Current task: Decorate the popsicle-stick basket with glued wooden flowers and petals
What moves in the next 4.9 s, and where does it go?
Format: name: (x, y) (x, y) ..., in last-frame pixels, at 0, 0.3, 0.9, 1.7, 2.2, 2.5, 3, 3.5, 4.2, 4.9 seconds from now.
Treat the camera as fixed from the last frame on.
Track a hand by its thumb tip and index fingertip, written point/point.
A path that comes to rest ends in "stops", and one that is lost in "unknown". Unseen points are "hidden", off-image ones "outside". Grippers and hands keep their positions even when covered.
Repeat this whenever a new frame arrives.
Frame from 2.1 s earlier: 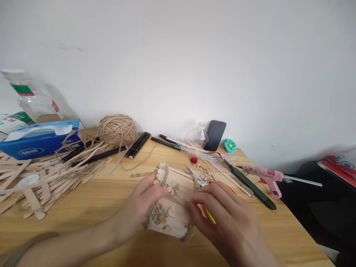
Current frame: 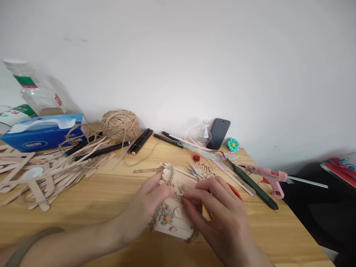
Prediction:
popsicle-stick basket with twine trim: (176, 205) (176, 205) (176, 207) (176, 209) (176, 210) (179, 215) (182, 215) (184, 212) stops
small wooden petal: (182, 195) (181, 196) (182, 197) (182, 198) (182, 199) (185, 203) hidden hidden hidden hidden
left hand: (177, 182)/(181, 186) (179, 182)/(186, 178) (178, 184)/(183, 185) (179, 187)/(184, 185) (178, 189)/(177, 196) (181, 192)/(177, 199) (181, 189)/(177, 201) (189, 209)/(186, 202) (191, 213)/(188, 204) (190, 219)/(186, 206)
right hand: (191, 194)/(186, 202) (189, 194)/(185, 204) (190, 198)/(187, 207) (188, 199)/(184, 205) (189, 204)/(184, 208) (195, 200)/(199, 212) (195, 201)/(204, 211) (196, 203)/(198, 202) (195, 205)/(198, 215) (196, 206)/(198, 211)

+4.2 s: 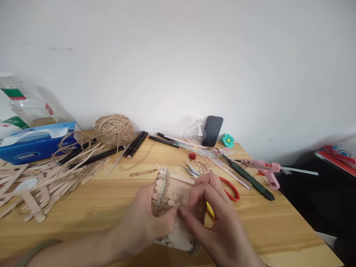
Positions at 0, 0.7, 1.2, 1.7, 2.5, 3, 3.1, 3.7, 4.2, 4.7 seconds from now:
popsicle-stick basket with twine trim: (177, 210) (178, 210) (177, 212) (178, 212) (171, 201) (174, 218) (175, 220) (178, 219) (171, 221) (169, 237)
left hand: (184, 210)/(181, 202) (183, 216)/(179, 203) (181, 219)/(185, 206) (181, 221)/(186, 205) (163, 161)/(171, 181) (177, 172)/(174, 189) (178, 174)/(174, 193) (178, 177)/(176, 190) (174, 175)/(167, 182) (188, 185)/(173, 207)
right hand: (188, 202)/(190, 211) (189, 203)/(190, 207) (191, 205)/(193, 214) (191, 206)/(197, 216) (227, 181)/(229, 196) (186, 198)/(188, 200) (187, 200)/(190, 200) (205, 191)/(205, 204) (196, 214)/(186, 214) (195, 217)/(190, 226)

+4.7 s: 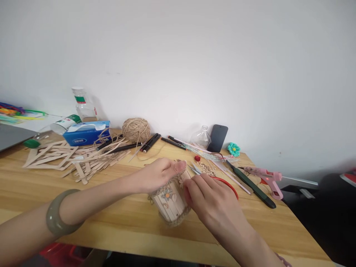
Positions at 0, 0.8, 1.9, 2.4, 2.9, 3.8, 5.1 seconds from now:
popsicle-stick basket with twine trim: (172, 194) (169, 203) (164, 207) (170, 212) (190, 206) (194, 203) (174, 199)
left hand: (188, 161)/(177, 181) (181, 166)/(166, 187) (180, 166)/(161, 189) (190, 169)/(168, 192) (177, 205)/(178, 199) (154, 214)/(153, 227) (170, 221)/(157, 171)
right hand: (191, 185)/(188, 196) (200, 191)/(188, 188) (223, 170)/(224, 180) (191, 243)/(186, 177) (181, 229)/(215, 185) (191, 223)/(215, 187) (196, 210)/(200, 223)

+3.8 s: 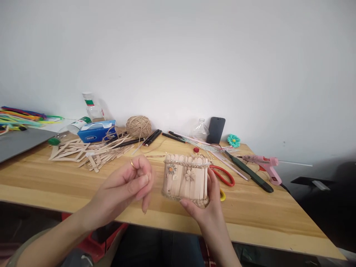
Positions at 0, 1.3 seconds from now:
popsicle-stick basket with twine trim: (186, 180) (169, 176)
left hand: (146, 174)/(144, 182) (164, 189)/(156, 156)
right hand: (183, 194)/(207, 168) (187, 184)/(191, 195)

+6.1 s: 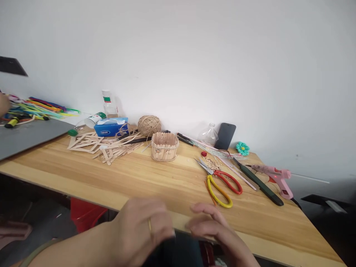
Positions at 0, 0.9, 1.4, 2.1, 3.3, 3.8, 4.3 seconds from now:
left hand: (167, 224)/(168, 236) (178, 192)/(178, 199) (180, 182)/(168, 199) (189, 178)/(179, 202) (181, 179)/(168, 203) (167, 171)/(157, 191) (163, 158)/(151, 174)
right hand: outside/(187, 235) (201, 221)/(183, 201) (200, 202)/(194, 205) (191, 182)/(187, 188) (186, 183)/(180, 188) (170, 172)/(169, 181) (178, 148)/(177, 155)

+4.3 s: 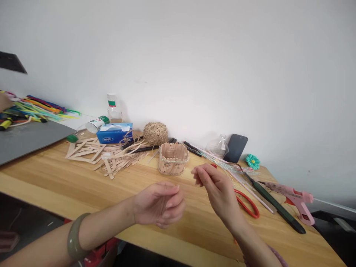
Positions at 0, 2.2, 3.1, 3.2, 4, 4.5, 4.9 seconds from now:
popsicle-stick basket with twine trim: (173, 159) (158, 144) (155, 139) (157, 137) (163, 132) (167, 134) (171, 144)
left hand: (181, 186)/(167, 205) (151, 138)/(146, 140) (149, 132)/(145, 133) (151, 128)/(145, 131) (158, 124)/(156, 125) (161, 126)/(159, 128) (165, 139)/(164, 139)
right hand: (196, 170)/(194, 178) (214, 159)/(211, 158) (201, 167)/(195, 167) (193, 164)/(188, 165) (198, 150)/(193, 150) (184, 159)/(184, 158) (187, 167)/(185, 168)

